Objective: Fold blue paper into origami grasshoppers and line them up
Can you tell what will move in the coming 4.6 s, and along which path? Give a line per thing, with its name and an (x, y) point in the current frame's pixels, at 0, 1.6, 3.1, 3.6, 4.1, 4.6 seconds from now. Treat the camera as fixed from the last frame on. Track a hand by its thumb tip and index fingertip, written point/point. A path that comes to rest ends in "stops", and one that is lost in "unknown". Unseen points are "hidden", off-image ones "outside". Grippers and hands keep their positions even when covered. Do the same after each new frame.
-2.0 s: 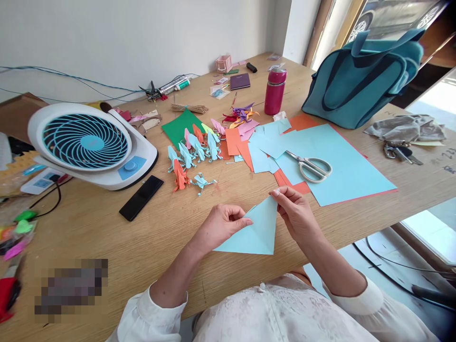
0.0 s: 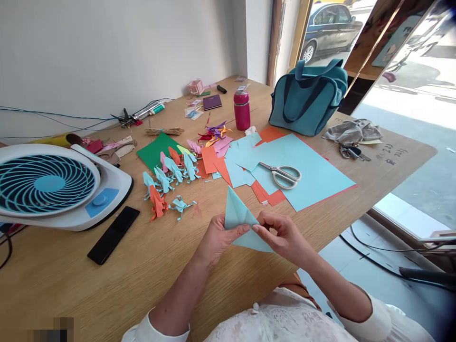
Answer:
folded light blue paper: (242, 221) (250, 243) stops
white-handled scissors: (280, 174) hidden (275, 242) stops

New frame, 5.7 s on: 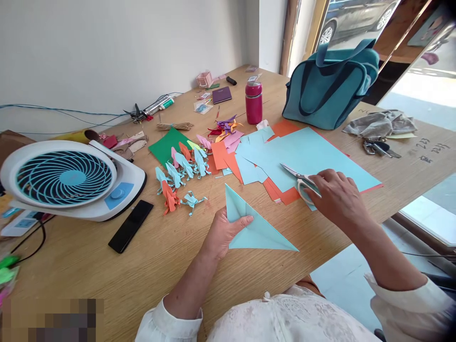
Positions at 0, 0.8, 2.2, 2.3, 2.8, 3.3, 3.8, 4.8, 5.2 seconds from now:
folded light blue paper: (255, 229) (252, 250) (254, 248) (255, 249) (254, 249) (248, 237) (249, 252) (216, 228) (231, 231)
left hand: (256, 217)/(251, 213) (242, 242)/(251, 239) (256, 244)/(256, 232) (257, 245)/(256, 235) (255, 247)/(253, 241) (253, 242)/(250, 231) (238, 246)/(242, 247) (219, 232)/(220, 232) (229, 245)/(234, 240)
right hand: (302, 188)/(304, 186) (264, 232)/(258, 236) (254, 228)/(261, 233) (253, 227)/(261, 231) (250, 210)/(258, 216) (260, 195)/(253, 199) (262, 222)/(256, 225) (257, 213)/(260, 201) (242, 236)/(233, 219)

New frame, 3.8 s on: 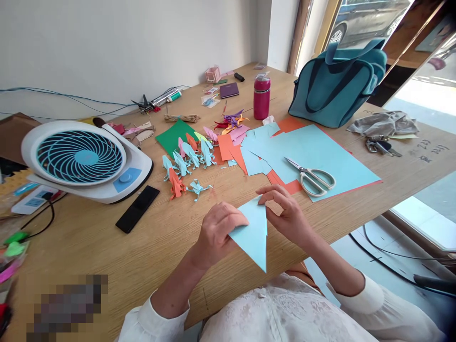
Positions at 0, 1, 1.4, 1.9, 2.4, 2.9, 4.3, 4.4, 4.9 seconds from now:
folded light blue paper: (253, 231) (222, 209) (237, 211) (235, 219) (254, 236) (253, 247) (251, 234) (250, 234) (248, 238)
left hand: (243, 224)/(247, 225) (225, 213)/(226, 213) (234, 225)/(239, 220) (238, 224)/(243, 209) (243, 224)/(247, 209) (246, 225)/(248, 221) (239, 230)/(245, 224) stops
right hand: (265, 206)/(260, 207) (261, 197)/(264, 188) (248, 215)/(238, 202) (248, 220)/(240, 205) (253, 220)/(247, 205) (267, 214)/(261, 217) (261, 218)/(262, 208) (260, 220)/(259, 214) (263, 239)/(249, 234)

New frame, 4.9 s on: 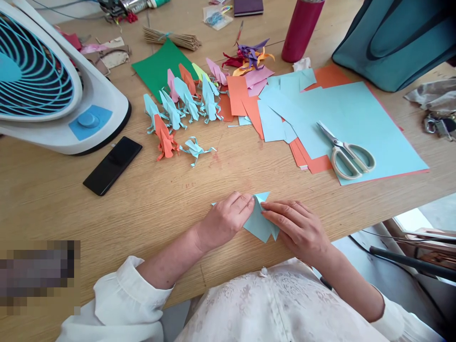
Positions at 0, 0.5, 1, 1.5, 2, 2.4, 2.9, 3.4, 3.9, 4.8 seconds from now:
left hand: (249, 210)/(255, 202) (248, 209)/(254, 203) (248, 209)/(259, 200) (249, 209)/(260, 200) (249, 209)/(259, 200) (249, 214)/(259, 203) (251, 216)/(261, 207) (250, 216)/(261, 206) (255, 219)/(264, 208) (250, 223)/(265, 213)
right hand: (278, 222)/(262, 215) (276, 230)/(262, 221) (280, 235)/(261, 225) (280, 238)/(263, 229) (280, 238)/(263, 230) (278, 238)/(263, 229) (277, 238)/(264, 229) (277, 237)/(264, 228) (279, 238)/(265, 229) (282, 248)/(266, 237)

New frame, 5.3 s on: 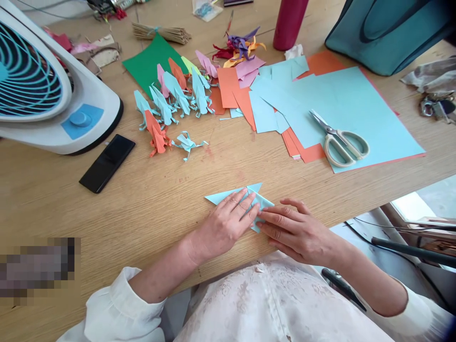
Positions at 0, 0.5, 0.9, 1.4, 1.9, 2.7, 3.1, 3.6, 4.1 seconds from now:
folded light blue paper: (254, 203) (256, 207) (257, 205) (257, 207) (258, 206) (255, 206) (253, 205) (252, 205) (244, 205)
left hand: (250, 222)/(259, 206) (257, 214)/(259, 207) (257, 213)/(255, 205) (258, 213)/(254, 204) (258, 213)/(254, 205) (256, 214)/(253, 205) (254, 214)/(253, 205) (257, 223)/(254, 207) (247, 232)/(250, 213)
right hand: (272, 240)/(258, 228) (271, 207)/(260, 204) (267, 204)/(256, 198) (274, 210)/(264, 204) (292, 220)/(280, 215) (265, 205)/(256, 196) (265, 204)/(254, 195) (264, 203)/(252, 192) (263, 210)/(250, 206)

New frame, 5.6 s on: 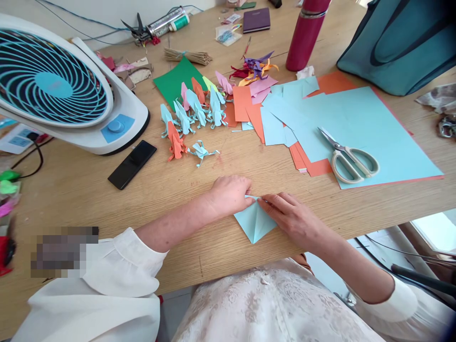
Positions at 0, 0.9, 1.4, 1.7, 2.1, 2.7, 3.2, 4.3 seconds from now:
left hand: (251, 198)/(246, 198) (246, 196)/(240, 195) (248, 198)/(247, 198) (248, 201)/(249, 204) (247, 215)/(258, 215) (246, 226)/(256, 223) stops
right hand: (272, 214)/(256, 204) (264, 213)/(258, 203) (267, 213)/(258, 203) (267, 214)/(258, 203) (265, 214)/(258, 205) (269, 210)/(257, 202) (268, 213)/(255, 207) (275, 227)/(263, 225)

